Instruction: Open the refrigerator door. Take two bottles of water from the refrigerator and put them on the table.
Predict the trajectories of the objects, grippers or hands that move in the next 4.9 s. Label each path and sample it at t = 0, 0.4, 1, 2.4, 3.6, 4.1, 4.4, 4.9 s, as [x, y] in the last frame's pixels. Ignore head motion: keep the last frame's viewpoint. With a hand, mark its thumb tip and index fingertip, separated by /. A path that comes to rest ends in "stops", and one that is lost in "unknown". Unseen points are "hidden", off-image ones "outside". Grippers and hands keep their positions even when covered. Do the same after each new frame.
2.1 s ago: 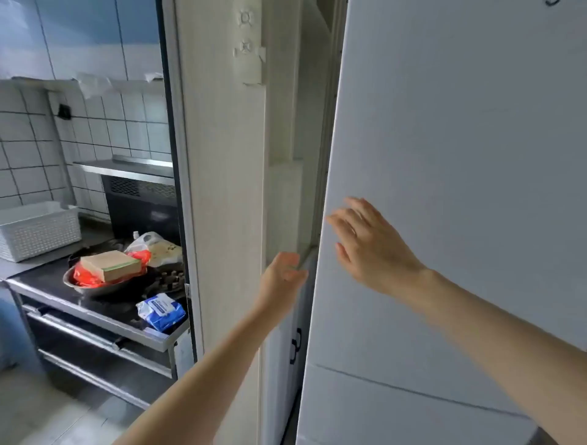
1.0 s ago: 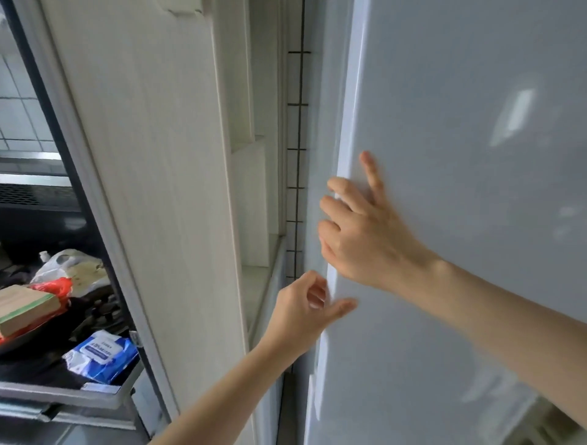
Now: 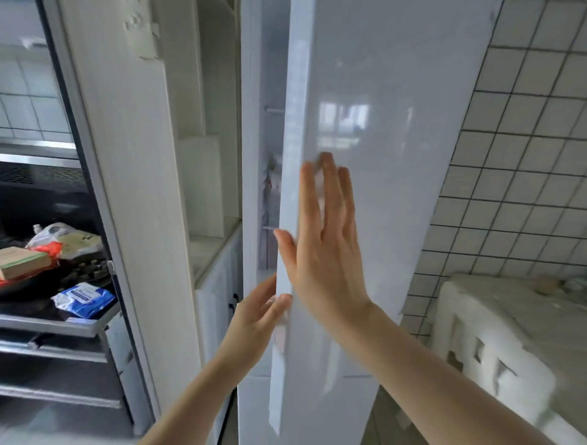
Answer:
white refrigerator door: [376, 184] [435, 199] [547, 226] [495, 313] stops
left hand: [292, 292]/[300, 279] [440, 386]/[406, 322] outside [442, 320]/[443, 300] [291, 202]/[286, 187] [293, 199]/[274, 188] [285, 199]/[273, 190] [288, 201]/[273, 189]
right hand: [281, 225]/[310, 166] [457, 287]/[535, 217] outside [544, 306]/[545, 263] [304, 199]/[307, 186] [292, 199]/[305, 187] stops

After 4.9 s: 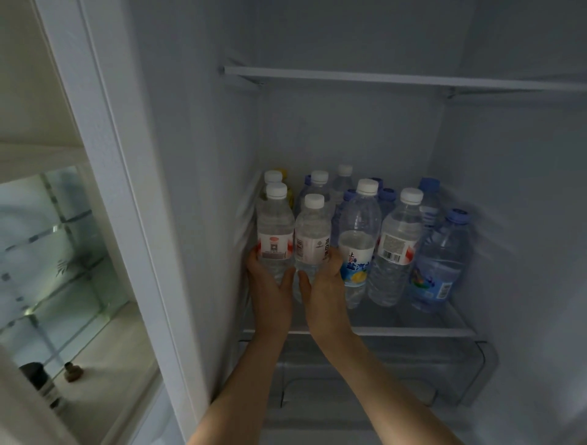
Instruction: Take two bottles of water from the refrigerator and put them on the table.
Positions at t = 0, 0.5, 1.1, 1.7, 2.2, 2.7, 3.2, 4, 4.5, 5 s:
water bottle with red and white label: [276, 240] [271, 260] [302, 315] outside hidden hidden hidden hidden hidden outside
water bottle with white label: [312, 245] [313, 265] [368, 322] outside hidden hidden hidden hidden hidden hidden
left hand: [293, 268]/[262, 244] [293, 285]/[256, 261] [334, 360]/[287, 316] outside unknown
right hand: [302, 271]/[324, 244] [298, 282]/[321, 252] [341, 358]/[387, 318] outside unknown

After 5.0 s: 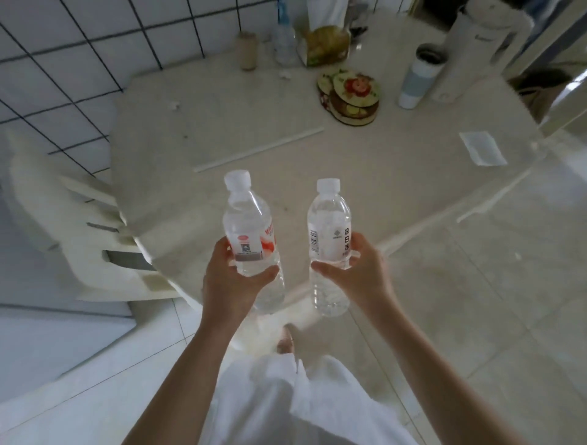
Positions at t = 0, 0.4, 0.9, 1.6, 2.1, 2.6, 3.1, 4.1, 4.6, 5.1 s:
water bottle with red and white label: [251, 241] [218, 173] [209, 136] [209, 147] [210, 143] [210, 143] [210, 143] hidden hidden hidden
water bottle with white label: [329, 246] [283, 163] [253, 120] [246, 136] [246, 133] [246, 133] [246, 133] hidden hidden hidden
left hand: [278, 269]/[245, 242] [247, 193]/[210, 175] [237, 150]/[199, 137] [236, 155]/[198, 145] [221, 168]/[191, 151] [220, 224]/[222, 216] [264, 367]/[265, 348] outside outside unknown
right hand: [311, 267]/[334, 240] [275, 187]/[291, 159] [253, 146]/[260, 119] [243, 154]/[247, 127] [249, 155]/[257, 132] [266, 200]/[266, 188] [301, 305]/[289, 290] outside outside unknown

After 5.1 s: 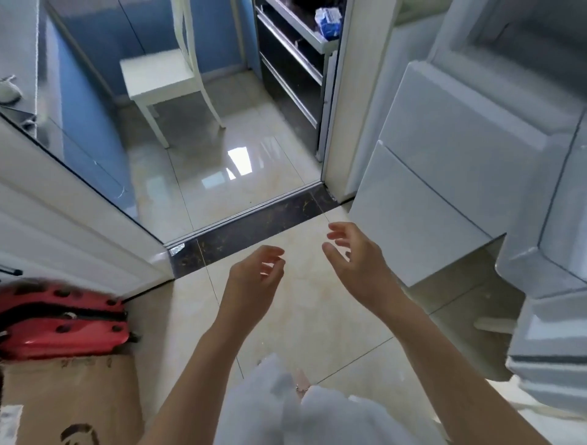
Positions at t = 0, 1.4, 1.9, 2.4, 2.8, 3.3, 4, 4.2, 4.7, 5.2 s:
water bottle with blue and yellow label: hidden outside outside outside outside outside outside outside [431, 71] [361, 198]
water bottle with red and white barcode label: hidden outside outside outside outside outside outside outside [436, 93] [325, 222]
left hand: [281, 262]/[284, 254] outside outside outside outside outside outside outside [410, 87]/[427, 64] [328, 205]/[364, 192]
right hand: [325, 241]/[328, 225] outside outside outside outside outside outside outside [421, 86]/[446, 111] [318, 200]/[327, 250]

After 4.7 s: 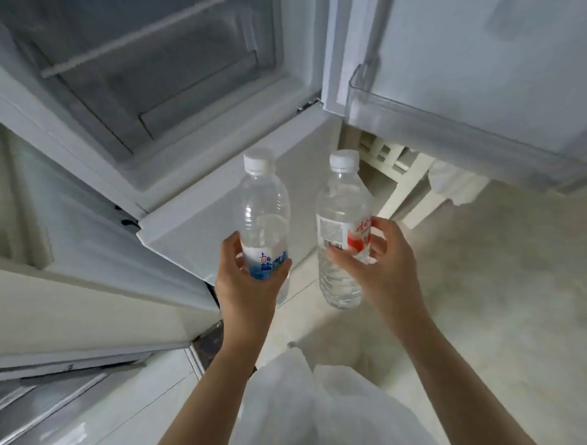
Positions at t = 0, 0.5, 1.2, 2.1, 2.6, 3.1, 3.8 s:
water bottle with blue and yellow label: [264, 229] [516, 338] outside outside outside outside outside
water bottle with red and white barcode label: [344, 231] outside outside outside outside outside outside
left hand: [293, 261]/[254, 235] [532, 385]/[493, 331] outside outside outside outside [565, 7]/[554, 2]
right hand: [327, 249]/[360, 220] outside outside outside outside outside outside

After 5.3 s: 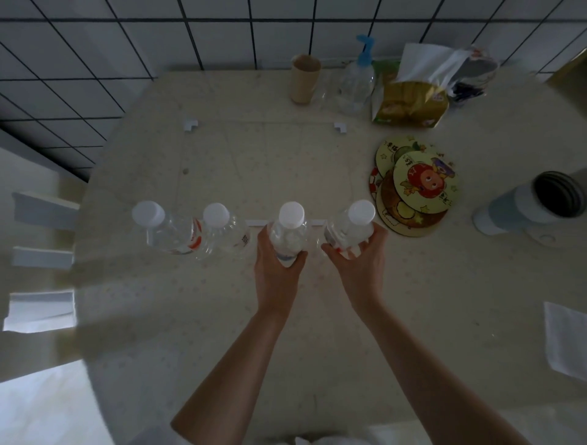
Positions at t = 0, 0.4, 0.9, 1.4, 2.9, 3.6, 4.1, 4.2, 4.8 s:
left hand: [307, 251]/[274, 227] [290, 275]/[269, 242] [290, 412]/[288, 395] outside outside outside outside outside outside
right hand: [321, 247]/[361, 225] [342, 261]/[364, 237] [365, 387]/[364, 360] outside outside outside outside outside outside

